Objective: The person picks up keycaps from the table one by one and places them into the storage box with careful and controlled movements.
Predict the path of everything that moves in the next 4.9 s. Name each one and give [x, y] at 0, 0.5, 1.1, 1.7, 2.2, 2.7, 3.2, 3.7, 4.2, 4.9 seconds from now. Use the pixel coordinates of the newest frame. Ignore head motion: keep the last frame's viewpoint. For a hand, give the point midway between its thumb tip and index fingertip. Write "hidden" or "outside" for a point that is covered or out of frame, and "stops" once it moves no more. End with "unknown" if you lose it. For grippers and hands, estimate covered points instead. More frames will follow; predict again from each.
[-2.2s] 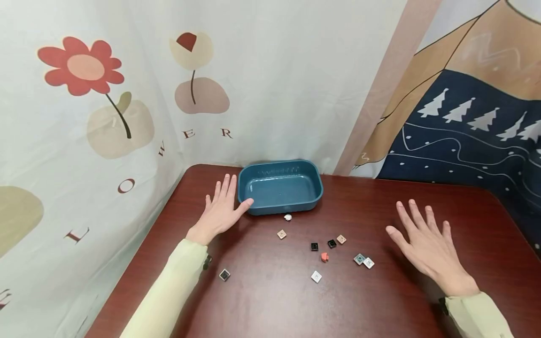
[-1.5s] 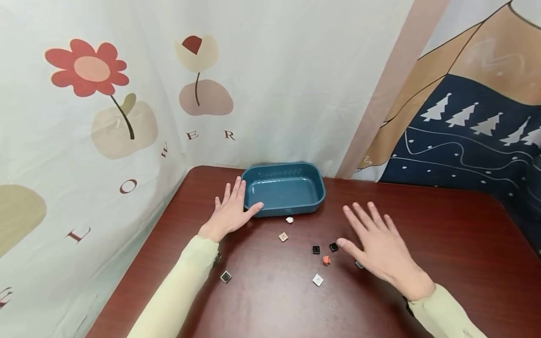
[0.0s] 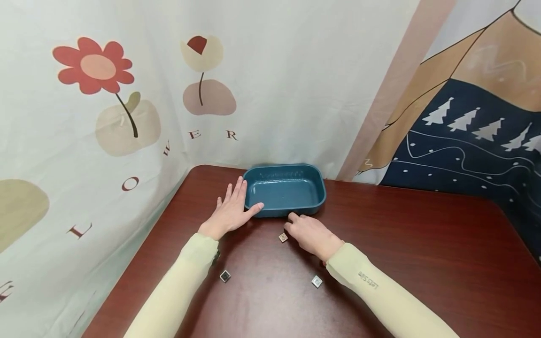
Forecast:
small white keycap: hidden hidden hidden [322, 204] [318, 189] [303, 190] [308, 198] [317, 210] stops
right hand: [284, 231] [294, 228] [302, 230] [311, 206] [306, 189] [289, 192] [287, 191] [304, 177] [318, 201] [333, 220]

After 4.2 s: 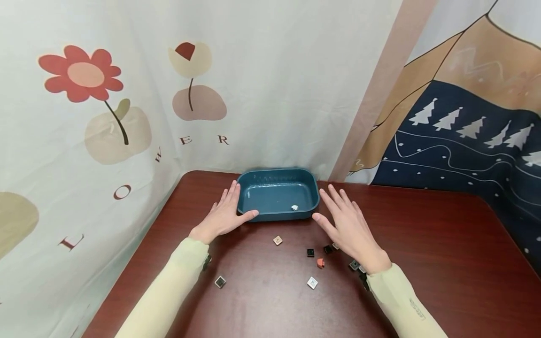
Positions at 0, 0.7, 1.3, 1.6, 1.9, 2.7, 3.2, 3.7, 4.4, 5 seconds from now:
teal storage box: [278, 194] [286, 197] [293, 200] stops
tan keycap: [336, 246] [336, 246] [336, 246] [336, 246] [336, 246] [339, 233] [334, 207] [322, 195] [314, 198] [313, 203]
right hand: [310, 203] [326, 221] [329, 242] [327, 245] [324, 248] [330, 235] [325, 207] [311, 195] [304, 198] [300, 203]

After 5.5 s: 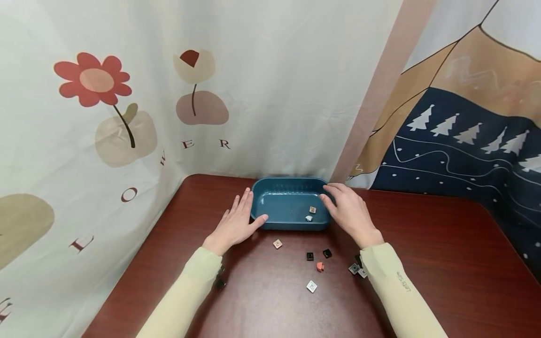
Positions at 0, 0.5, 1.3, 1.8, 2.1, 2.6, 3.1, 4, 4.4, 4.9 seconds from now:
right hand: [315, 193] [330, 196] unknown

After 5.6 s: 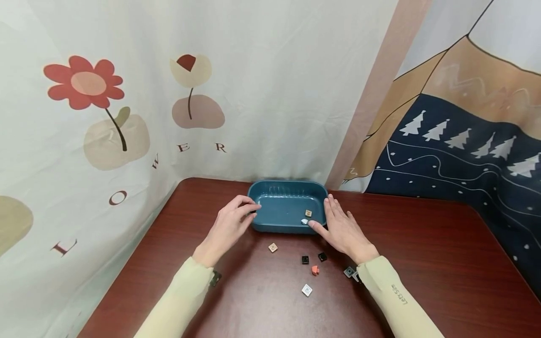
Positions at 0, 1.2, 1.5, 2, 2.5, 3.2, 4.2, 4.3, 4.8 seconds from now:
black keycap: hidden [272, 208] [293, 200] stops
left hand: [252, 213] [268, 210] [267, 210] [264, 208] [255, 218] [268, 253] [267, 257] stops

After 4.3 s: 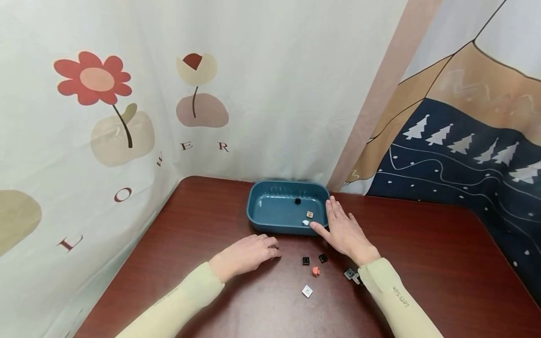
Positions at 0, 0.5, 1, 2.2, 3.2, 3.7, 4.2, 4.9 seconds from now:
left hand: [266, 255] [264, 255] [263, 243] [265, 211] [271, 212] [271, 213] [282, 215] [303, 263]

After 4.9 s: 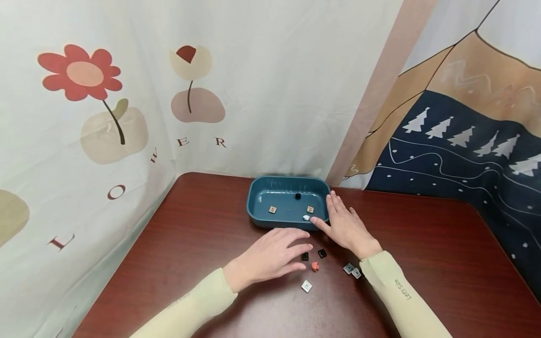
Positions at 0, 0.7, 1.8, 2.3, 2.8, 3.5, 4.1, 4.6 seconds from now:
left hand: [302, 259] [307, 300] [298, 294] [293, 285] [286, 255] [273, 220] [276, 210] [277, 211]

